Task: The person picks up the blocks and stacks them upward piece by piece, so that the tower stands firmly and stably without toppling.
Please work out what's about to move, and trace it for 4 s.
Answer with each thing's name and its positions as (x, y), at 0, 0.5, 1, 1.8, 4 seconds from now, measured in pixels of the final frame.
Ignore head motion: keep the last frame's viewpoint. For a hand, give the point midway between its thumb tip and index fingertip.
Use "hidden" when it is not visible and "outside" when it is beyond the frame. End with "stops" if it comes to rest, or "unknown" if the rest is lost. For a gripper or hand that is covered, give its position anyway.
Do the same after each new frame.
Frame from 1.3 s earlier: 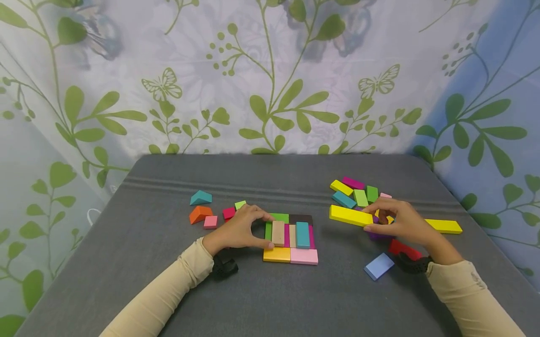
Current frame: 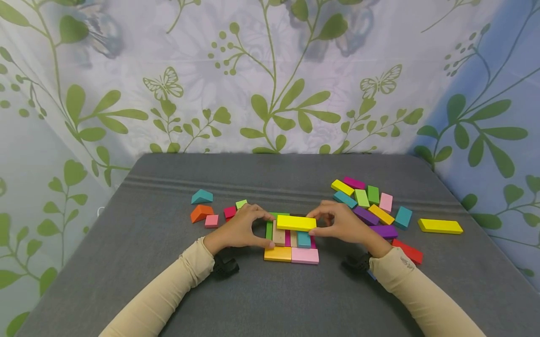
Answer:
right hand: (313, 227) (308, 228) (310, 232) (311, 235) (459, 228)

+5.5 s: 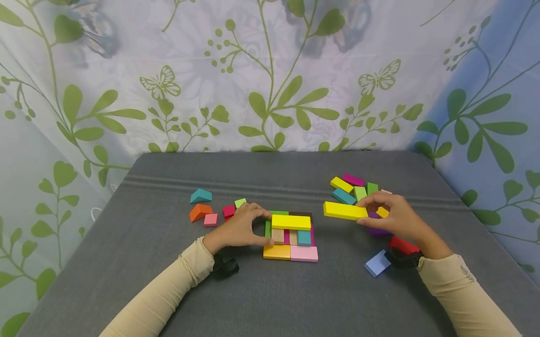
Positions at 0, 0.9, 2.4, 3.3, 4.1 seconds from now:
long yellow block: (346, 211) (306, 234) (292, 234) stops
teal rectangular block: (343, 197) (343, 197) (343, 197) (343, 197) (335, 205)
right hand: (364, 216) (324, 237) (310, 241) (313, 225) (337, 207)

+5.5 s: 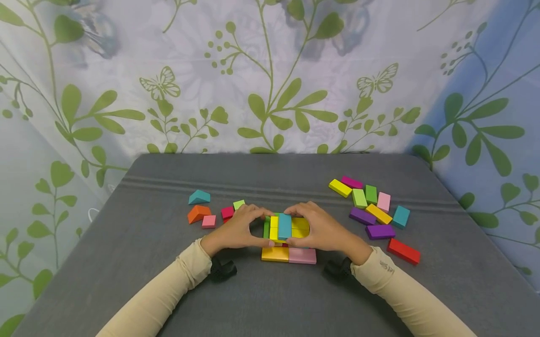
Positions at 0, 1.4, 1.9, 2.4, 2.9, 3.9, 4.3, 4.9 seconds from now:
short yellow block: (340, 187) (338, 187) (333, 191) (327, 197) (314, 209) (298, 224) stops
right hand: (290, 229) (343, 183) (337, 190) (333, 200) (320, 210) (302, 229) stops

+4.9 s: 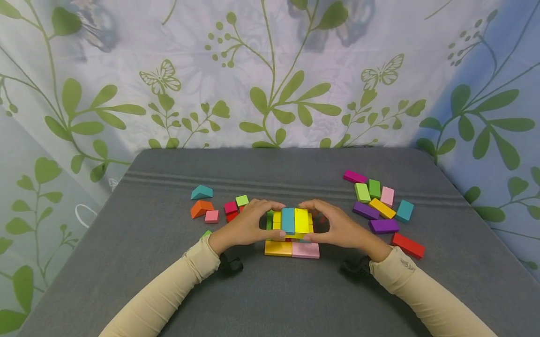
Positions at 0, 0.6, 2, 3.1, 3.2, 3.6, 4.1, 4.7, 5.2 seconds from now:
dark purple block: (366, 211) (366, 211) (346, 207) (297, 211) stops
right hand: (306, 223) (360, 209) (355, 211) (306, 213) (305, 213) (305, 213) (342, 225) (389, 244) (386, 255)

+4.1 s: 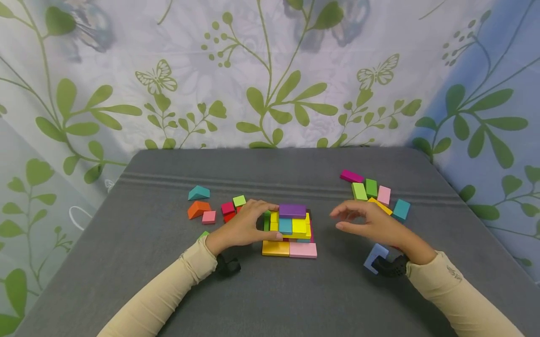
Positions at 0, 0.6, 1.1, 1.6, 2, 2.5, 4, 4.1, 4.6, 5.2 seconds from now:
light blue block: (375, 257) (375, 257) (375, 257) (358, 248) (336, 233) (308, 226) (293, 223) stops
right hand: (339, 224) (386, 243) (383, 254) (373, 248) (351, 237) (325, 231) (311, 218) (311, 219) (317, 219) (380, 223)

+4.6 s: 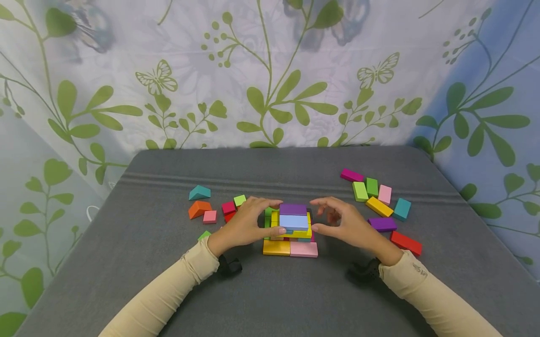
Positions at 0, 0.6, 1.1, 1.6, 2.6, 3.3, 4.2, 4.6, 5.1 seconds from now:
bright purple block: (382, 225) (382, 225) (382, 225) (377, 226) (325, 202) (295, 206) stops
right hand: (317, 218) (381, 222) (398, 228) (389, 228) (339, 206) (310, 209) (323, 208) (370, 223) (411, 236)

